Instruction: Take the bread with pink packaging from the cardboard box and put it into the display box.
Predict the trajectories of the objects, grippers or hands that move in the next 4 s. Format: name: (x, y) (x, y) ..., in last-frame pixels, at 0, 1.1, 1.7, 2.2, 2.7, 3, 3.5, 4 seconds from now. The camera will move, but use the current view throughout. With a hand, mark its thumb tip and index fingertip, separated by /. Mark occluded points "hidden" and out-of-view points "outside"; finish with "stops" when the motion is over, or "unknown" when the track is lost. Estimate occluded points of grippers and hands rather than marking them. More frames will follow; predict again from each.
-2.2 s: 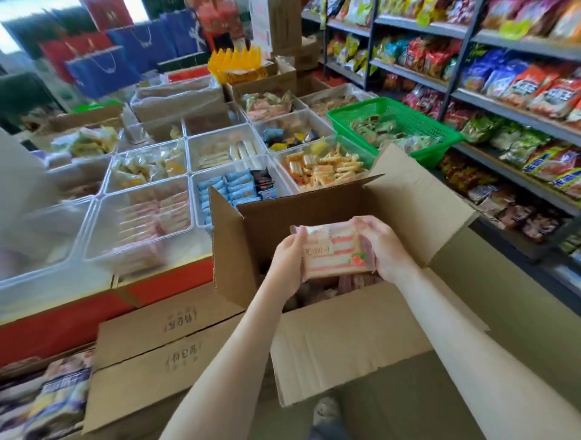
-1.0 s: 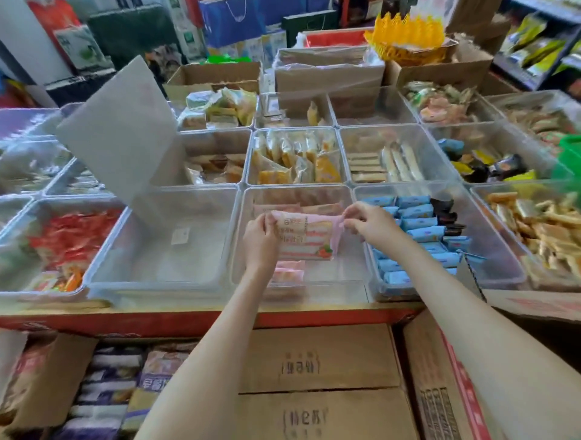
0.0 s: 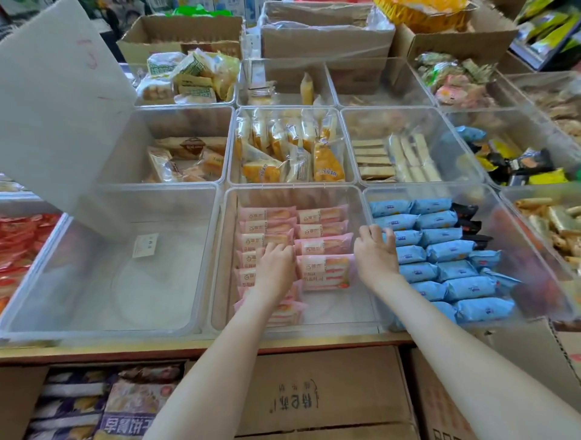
pink packaged bread: (324, 271) (324, 257) stops
left hand: (288, 259)/(290, 255) outside outside (511, 407)/(509, 395) outside outside outside (302, 398)/(319, 397)
right hand: (369, 254)/(358, 237) outside outside (575, 435)/(558, 429) outside outside unknown

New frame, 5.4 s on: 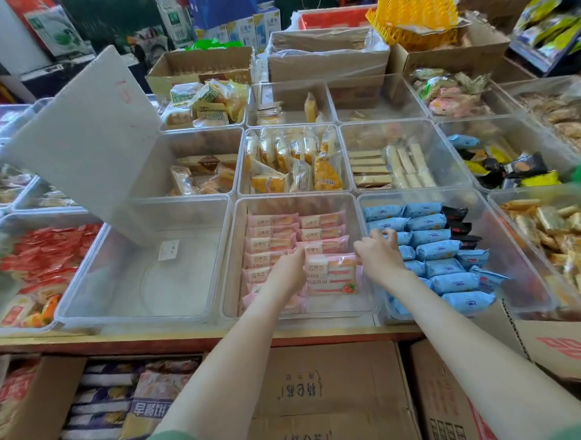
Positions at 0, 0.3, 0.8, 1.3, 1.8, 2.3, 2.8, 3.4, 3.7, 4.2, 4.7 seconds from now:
left hand: (294, 266)/(302, 253) (298, 276)/(305, 269) (295, 273)/(301, 262) (323, 274)/(319, 249) (459, 361)/(457, 346) outside outside outside outside outside outside
right hand: (373, 252)/(360, 251) (361, 267)/(349, 255) (359, 264)/(345, 244) (359, 269)/(348, 247) (464, 372)/(450, 347) outside outside (562, 439)/(552, 432) outside outside outside

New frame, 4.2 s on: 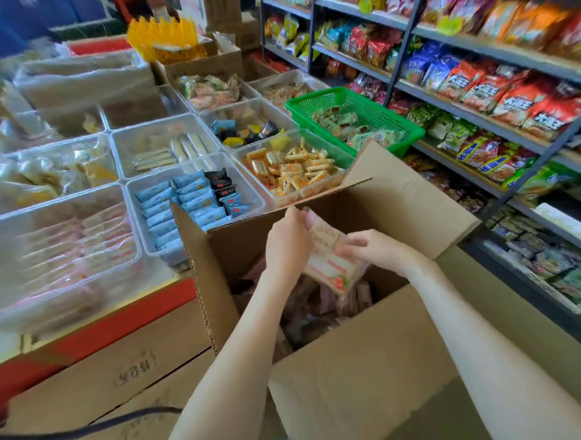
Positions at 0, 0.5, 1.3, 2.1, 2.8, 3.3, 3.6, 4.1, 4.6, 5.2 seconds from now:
pink packaged bread: (330, 254) (232, 313) (75, 242) (104, 253) (112, 269) (106, 262) stops
pink packaged bread: hidden hidden hidden hidden hidden hidden hidden hidden (327, 289) (329, 254)
left hand: (301, 217)/(302, 218) (143, 288)/(155, 288) (3, 241)/(17, 244) (58, 253)/(59, 258) (57, 277)/(66, 281) (86, 224)/(90, 216) (202, 234)/(199, 225) (311, 263)/(302, 252) (305, 288)/(304, 287) (334, 266)/(321, 266)
right hand: (331, 248)/(330, 253) (236, 320)/(232, 311) (82, 218)/(87, 220) (106, 229)/(111, 231) (132, 248)/(131, 253) (98, 208)/(100, 207) (213, 225)/(211, 220) (314, 267)/(310, 270) (334, 273)/(330, 271) (336, 230)/(333, 234)

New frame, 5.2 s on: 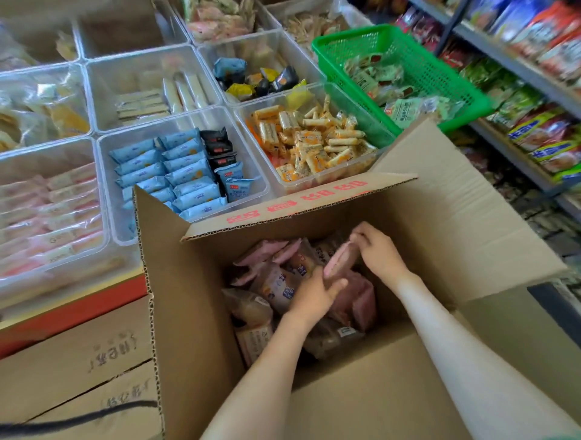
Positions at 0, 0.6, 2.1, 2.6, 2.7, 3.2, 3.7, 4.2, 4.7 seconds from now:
pink packaged bread: (341, 261) (282, 393) outside outside outside (11, 232) (25, 250) (48, 255) (64, 259)
left hand: (345, 278)/(329, 272) (199, 369)/(204, 406) outside outside outside (27, 267)/(40, 265) outside outside outside/(8, 259)
right hand: (355, 235)/(350, 239) (347, 294)/(330, 306) (4, 261)/(4, 273) outside outside (23, 240)/(19, 221) (42, 248)/outside (56, 253)/(28, 243) (57, 244)/(64, 232)

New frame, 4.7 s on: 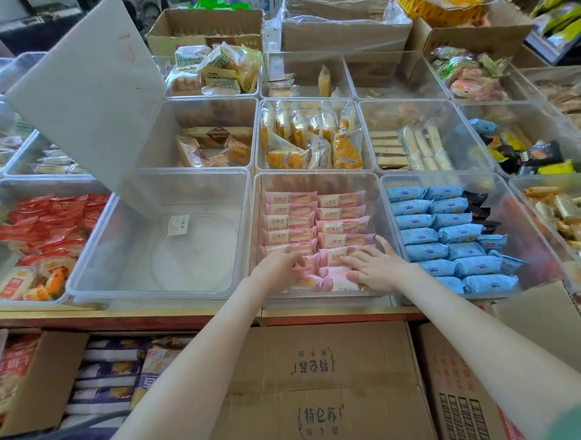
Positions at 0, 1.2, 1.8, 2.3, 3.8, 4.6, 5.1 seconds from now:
pink packaged bread: (343, 281) (356, 282) stops
left hand: (304, 270)/(304, 264) (378, 256)/(378, 250) outside outside outside outside (305, 421)/(302, 394)
right hand: (350, 268)/(342, 254) (409, 261)/(402, 246) outside outside outside outside (427, 408)/(400, 395)

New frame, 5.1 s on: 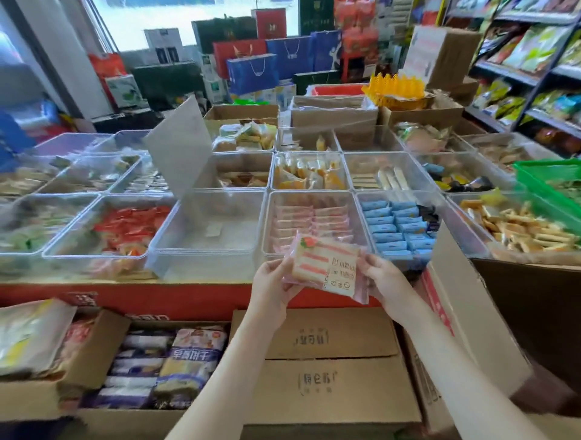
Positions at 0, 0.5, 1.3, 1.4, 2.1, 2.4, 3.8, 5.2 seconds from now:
pink packaged bread: (328, 267) (308, 270) (298, 201) (294, 206) stops
pink packaged bread: hidden hidden hidden hidden hidden hidden (523, 379) outside
left hand: (292, 258)/(292, 260) (308, 238)/(307, 238) (280, 205)/(277, 199) (284, 210)/(279, 201) (299, 210)/(290, 203) (347, 183)/(345, 180) (507, 364)/(496, 365) (572, 295)/outside
right hand: (354, 257)/(342, 255) (313, 242)/(303, 238) (316, 198)/(315, 198) (309, 203)/(307, 202) (316, 202)/(320, 191) (348, 178)/(345, 176) (537, 387)/(511, 356) outside

